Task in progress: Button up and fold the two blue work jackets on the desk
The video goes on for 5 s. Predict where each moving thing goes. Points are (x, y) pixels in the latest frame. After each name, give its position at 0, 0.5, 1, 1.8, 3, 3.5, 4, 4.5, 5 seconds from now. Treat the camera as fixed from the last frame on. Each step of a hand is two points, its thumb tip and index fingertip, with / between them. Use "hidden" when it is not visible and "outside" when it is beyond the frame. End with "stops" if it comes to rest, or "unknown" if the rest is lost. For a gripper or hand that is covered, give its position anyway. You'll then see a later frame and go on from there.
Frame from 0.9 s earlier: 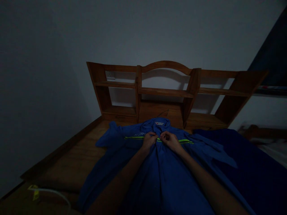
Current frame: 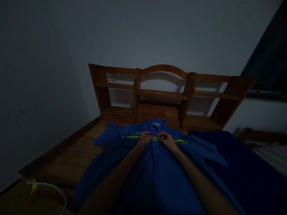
blue work jacket with neon green stripe: (154, 165) (154, 165) (154, 165) (154, 165) (154, 165) (153, 166) (160, 148) (161, 155) (160, 154)
left hand: (155, 137)/(152, 134) (154, 137)/(152, 135) (154, 137)/(152, 134) (155, 138)/(153, 133) (130, 131)/(125, 127) (117, 122)/(116, 125) unknown
right hand: (158, 138)/(158, 135) (158, 136)/(158, 136) (158, 137)/(158, 136) (158, 138)/(158, 136) (183, 135)/(183, 130) (200, 128)/(199, 129) (196, 115)/(197, 111) (169, 137)/(168, 140) (165, 145)/(162, 148)

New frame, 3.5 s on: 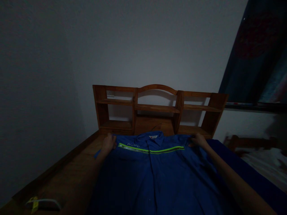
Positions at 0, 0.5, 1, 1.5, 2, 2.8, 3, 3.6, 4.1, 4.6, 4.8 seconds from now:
blue work jacket with neon green stripe: (152, 179) (158, 160) (159, 166) (158, 165) (158, 161) (157, 162) (156, 162) (158, 163) stops
right hand: (191, 138)/(191, 139) (187, 127)/(188, 123) (165, 148)/(164, 151) (162, 156)/(159, 160) (162, 154)/(157, 154) (158, 149)/(155, 149) (159, 150)/(156, 149) (161, 147)/(159, 147) (159, 151)/(158, 150) (158, 150)/(157, 150) (158, 149)/(158, 150)

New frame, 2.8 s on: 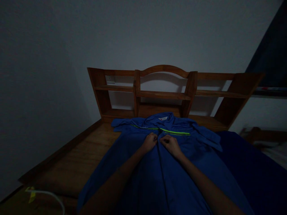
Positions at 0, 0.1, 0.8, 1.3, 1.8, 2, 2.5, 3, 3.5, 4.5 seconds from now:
left hand: (155, 141)/(158, 141) (155, 141)/(158, 141) (160, 140)/(161, 138) (161, 140)/(158, 141) (160, 142)/(157, 138) (160, 142)/(156, 136) (161, 144)/(157, 138) (162, 146)/(158, 139) (161, 144)/(162, 132) (155, 142)/(161, 134)

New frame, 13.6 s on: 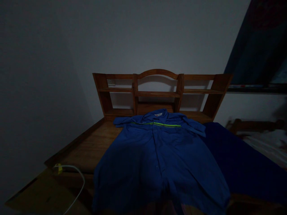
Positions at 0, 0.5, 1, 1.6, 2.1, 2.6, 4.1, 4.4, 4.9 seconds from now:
blue work jacket with neon green stripe: (157, 147) (157, 147) (159, 145) (158, 142) (163, 143) (160, 143) stops

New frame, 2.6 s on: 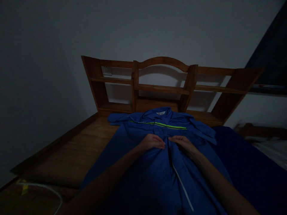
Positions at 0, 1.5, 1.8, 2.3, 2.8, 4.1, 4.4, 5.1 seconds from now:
right hand: (170, 140)/(171, 143) (168, 144)/(167, 142) (168, 143)/(166, 142) (167, 145)/(166, 143) (167, 145)/(165, 145) (164, 147)/(161, 144) (165, 143)/(164, 141) (166, 149)/(162, 148)

